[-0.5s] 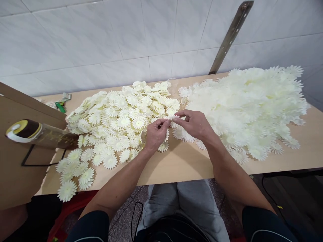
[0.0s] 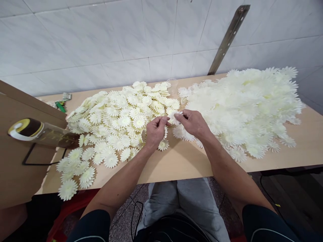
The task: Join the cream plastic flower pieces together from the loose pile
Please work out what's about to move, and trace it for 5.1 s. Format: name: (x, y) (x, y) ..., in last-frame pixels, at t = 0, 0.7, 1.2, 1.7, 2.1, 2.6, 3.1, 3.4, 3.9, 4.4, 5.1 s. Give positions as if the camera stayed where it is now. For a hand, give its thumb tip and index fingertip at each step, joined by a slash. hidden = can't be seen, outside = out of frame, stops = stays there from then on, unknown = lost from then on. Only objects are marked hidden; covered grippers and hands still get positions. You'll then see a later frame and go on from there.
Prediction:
stack of cream plastic flower pieces: (172, 119) (172, 120) (165, 119) (172, 120) (172, 120) (170, 119) (165, 122) (163, 126) (170, 119) stops
left hand: (168, 114)/(170, 122) (172, 117)/(170, 122) (165, 112)/(163, 119) (172, 116)/(169, 122) (173, 120)/(173, 123) (168, 114)/(169, 120) (165, 114)/(166, 119) (161, 112)/(163, 118) (172, 117)/(167, 120) (171, 116)/(167, 120) (170, 115)/(167, 122)
right hand: (174, 111)/(187, 121) (167, 118)/(182, 126) (172, 121)/(180, 124) (182, 109)/(187, 119) (172, 116)/(175, 122) (182, 108)/(189, 120) unknown

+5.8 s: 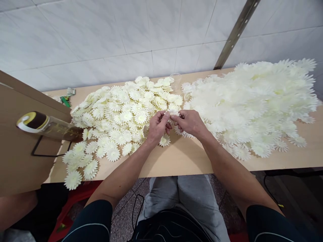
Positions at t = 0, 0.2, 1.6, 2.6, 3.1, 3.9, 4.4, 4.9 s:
left hand: (172, 111)/(169, 116) (172, 110)/(168, 117) (167, 107)/(163, 114) (168, 107)/(164, 115) (168, 108)/(164, 115) (169, 108)/(164, 116) (171, 109)/(166, 118) (176, 114)/(172, 117)
right hand: (169, 116)/(179, 123) (168, 115)/(180, 123) (172, 114)/(177, 117) (173, 112)/(179, 116) (174, 110)/(179, 110) (174, 114)/(178, 110) (177, 108)/(186, 105) (176, 111)/(182, 107)

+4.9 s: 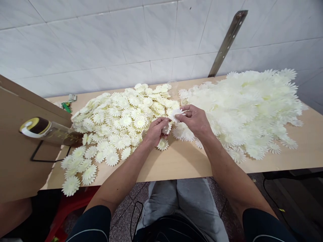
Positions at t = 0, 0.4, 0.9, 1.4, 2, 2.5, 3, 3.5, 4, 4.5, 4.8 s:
left hand: (173, 119)/(169, 121) (173, 119)/(168, 121) (172, 120)/(169, 123) (170, 115)/(167, 121) (170, 117)/(167, 122) (163, 112)/(160, 118) (167, 115)/(164, 121) (172, 119)/(169, 123) (168, 117)/(168, 119) (168, 120)/(166, 115) (168, 119)/(166, 114)
right hand: (173, 115)/(179, 112) (171, 120)/(174, 115) (168, 119)/(181, 126) (173, 111)/(185, 123) (166, 124)/(182, 128) (167, 125)/(178, 128) (189, 108)/(190, 111) (168, 118)/(173, 124) (175, 115)/(186, 122) (220, 101)/(218, 94) (166, 120)/(169, 120)

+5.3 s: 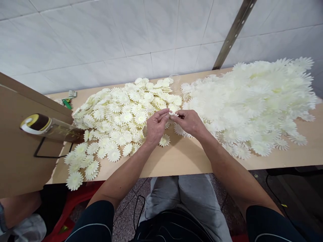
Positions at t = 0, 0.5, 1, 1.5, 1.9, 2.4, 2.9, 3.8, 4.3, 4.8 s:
left hand: (171, 113)/(168, 109) (173, 112)/(170, 116) (165, 107)/(165, 114) (171, 111)/(168, 116) (172, 113)/(170, 114) (170, 114)/(170, 116) (173, 114)/(170, 115) (168, 110)/(164, 114) (174, 113)/(169, 116) (172, 113)/(170, 116)
right hand: (167, 115)/(178, 122) (166, 113)/(183, 122) (172, 114)/(184, 122) (186, 104)/(186, 105) (169, 114)/(184, 121) (167, 113)/(183, 121) (169, 115)/(179, 122) (184, 113)/(185, 115) (171, 114)/(178, 120) (172, 113)/(181, 121)

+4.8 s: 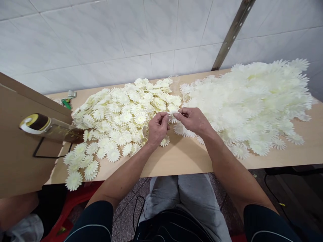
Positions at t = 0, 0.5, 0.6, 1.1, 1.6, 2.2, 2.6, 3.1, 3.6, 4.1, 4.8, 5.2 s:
left hand: (171, 113)/(169, 116) (172, 115)/(170, 116) (171, 115)/(170, 117) (170, 113)/(168, 116) (162, 109)/(161, 115) (162, 109)/(161, 114) (167, 111)/(166, 115) (170, 113)/(169, 116) (172, 113)/(169, 118) (169, 111)/(166, 116) (170, 111)/(169, 118) (167, 111)/(168, 119)
right hand: (171, 113)/(180, 121) (169, 116)/(181, 123) (168, 115)/(183, 123) (166, 116)/(182, 123) (171, 115)/(179, 124) (175, 111)/(187, 120) (190, 102)/(191, 103) (170, 114)/(182, 120) (167, 113)/(183, 121) (166, 114)/(179, 123) (165, 115)/(180, 120) (171, 112)/(180, 121)

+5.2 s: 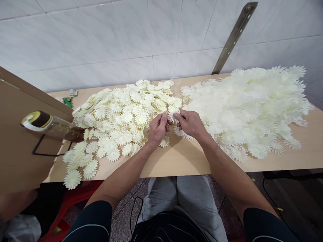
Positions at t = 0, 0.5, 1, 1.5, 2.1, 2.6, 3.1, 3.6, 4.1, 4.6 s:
left hand: (168, 112)/(169, 120) (172, 114)/(170, 120) (174, 115)/(169, 121) (170, 112)/(166, 121) (172, 113)/(167, 121) (171, 112)/(167, 121) (174, 116)/(168, 119) stops
right hand: (172, 113)/(181, 123) (168, 113)/(178, 119) (177, 107)/(181, 116) (180, 104)/(183, 111) (175, 109)/(184, 118) (176, 107)/(184, 119) (175, 112)/(179, 115) (174, 113)/(177, 117) (170, 113)/(183, 122) (169, 117)/(179, 122)

